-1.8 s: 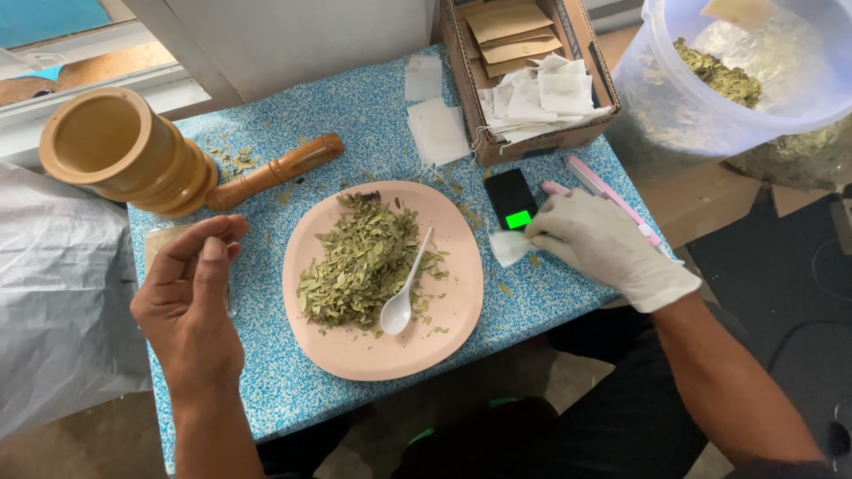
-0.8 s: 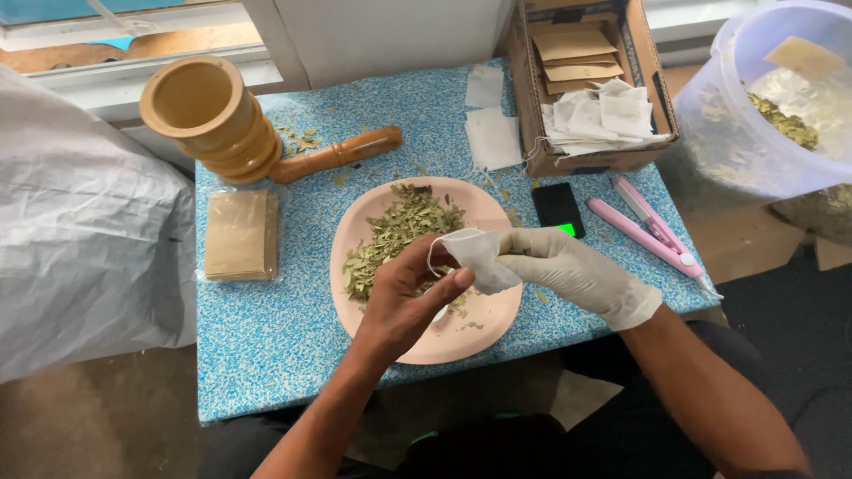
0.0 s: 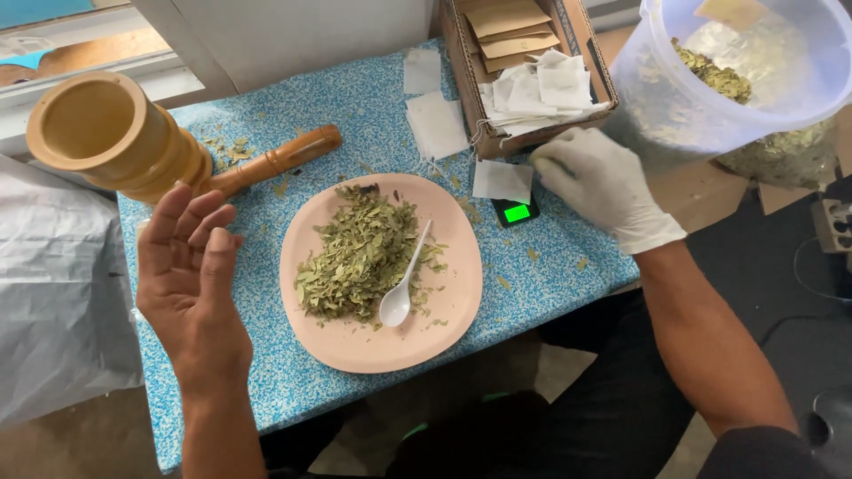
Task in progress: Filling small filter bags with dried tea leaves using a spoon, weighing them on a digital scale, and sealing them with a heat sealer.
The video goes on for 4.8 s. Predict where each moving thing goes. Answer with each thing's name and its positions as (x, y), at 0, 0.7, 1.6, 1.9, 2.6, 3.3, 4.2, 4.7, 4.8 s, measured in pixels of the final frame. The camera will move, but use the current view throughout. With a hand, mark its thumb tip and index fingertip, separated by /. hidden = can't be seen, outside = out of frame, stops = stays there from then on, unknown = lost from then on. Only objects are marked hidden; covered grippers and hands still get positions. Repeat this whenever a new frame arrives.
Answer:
white filter tea bag with string: (502, 181) (502, 181) (495, 178) (476, 193) (411, 249) (367, 237) (374, 242) (381, 256) (383, 257)
pink heat sealer: (602, 204) (602, 204) (602, 204) (602, 204) (602, 204) (602, 204) (443, 234) (416, 225) (413, 226)
left hand: (221, 233)/(183, 192) (212, 229)/(185, 195) (214, 227)/(191, 195) (337, 250)/(339, 214) (394, 259)/(395, 247) (367, 256)/(364, 245) (319, 239)/(367, 225) (318, 238)/(369, 220) (319, 237)/(371, 220)
right hand: (538, 170)/(536, 165) (547, 168)/(539, 157) (512, 192)/(516, 180) (492, 199)/(481, 205) (415, 254)/(412, 220) (581, 189)/(613, 157) (461, 256)/(436, 196) (440, 248)/(414, 204) (435, 248)/(409, 205)

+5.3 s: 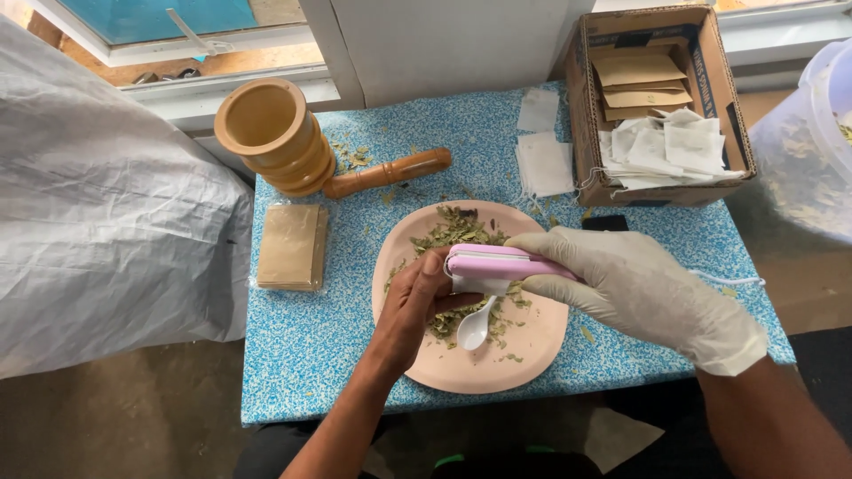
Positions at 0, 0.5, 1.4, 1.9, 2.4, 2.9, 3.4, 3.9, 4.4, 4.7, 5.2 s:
pink heat sealer: (516, 263) (521, 264) (525, 273) (518, 301) (519, 264) (501, 274) (506, 273) (508, 272) (505, 271) (504, 272) (514, 278)
left hand: (436, 258)/(473, 253) (469, 282)/(484, 254) (464, 286)/(475, 245) (438, 279)/(466, 252) (421, 282)/(460, 237) (462, 292)/(464, 251) (465, 290)/(467, 254) (468, 289)/(461, 251) (462, 290)/(459, 250) (466, 290)/(461, 252) (475, 292)/(467, 260)
right hand: (524, 286)/(504, 250) (527, 288)/(511, 253) (535, 294)/(511, 253) (532, 316)/(500, 279) (536, 280)/(503, 242) (523, 293)/(495, 246) (522, 288)/(497, 241) (516, 286)/(489, 246) (516, 282)/(491, 239) (515, 281)/(494, 243) (521, 293)/(493, 254)

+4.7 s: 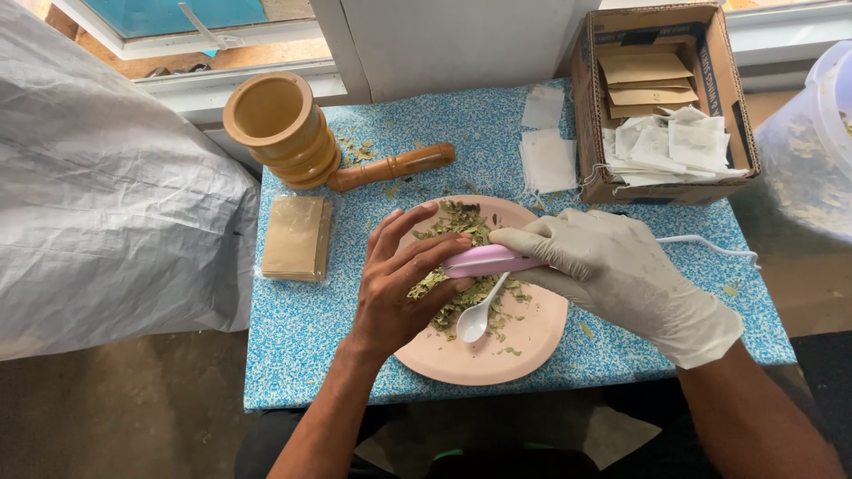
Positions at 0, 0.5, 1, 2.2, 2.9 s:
left hand: (468, 282)/(464, 244) (477, 283)/(470, 252) (476, 286)/(492, 266) (478, 291)/(465, 271) (477, 283)/(484, 266)
right hand: (516, 274)/(497, 235) (522, 286)/(495, 246) (520, 291)/(498, 261) (525, 291)/(498, 258) (534, 282)/(509, 253)

